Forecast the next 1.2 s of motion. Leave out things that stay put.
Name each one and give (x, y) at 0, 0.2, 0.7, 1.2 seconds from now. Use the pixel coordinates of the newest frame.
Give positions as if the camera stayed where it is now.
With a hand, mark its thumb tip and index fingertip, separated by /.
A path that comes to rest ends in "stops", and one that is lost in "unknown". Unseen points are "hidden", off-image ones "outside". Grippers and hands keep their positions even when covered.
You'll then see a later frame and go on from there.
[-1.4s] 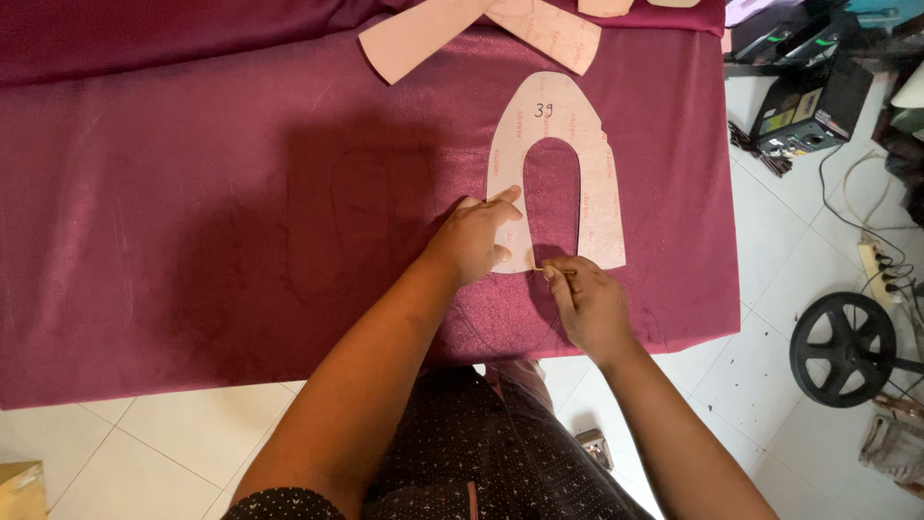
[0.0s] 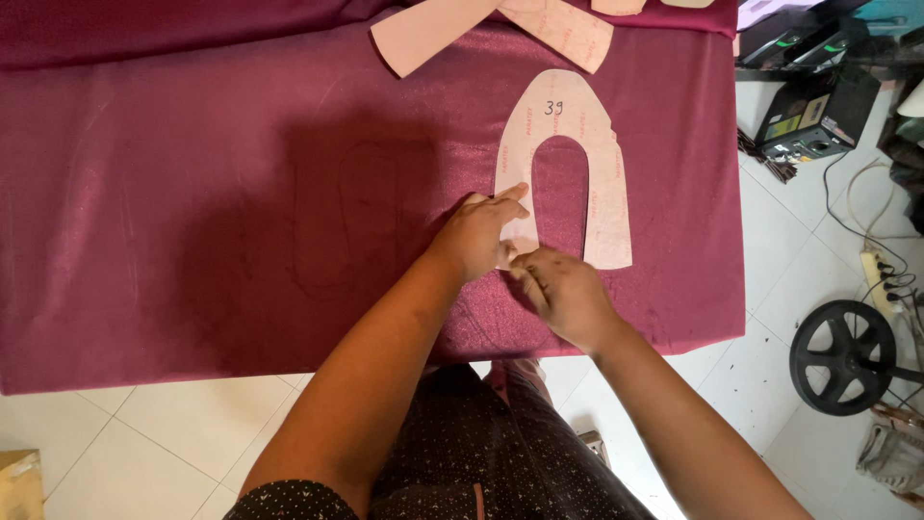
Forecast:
thin marking pen: (514, 269) (532, 268) (544, 252) (559, 239)
right hand: (518, 275)/(518, 274) (528, 273)/(528, 270) (547, 240)/(547, 241) (567, 231)/(558, 236)

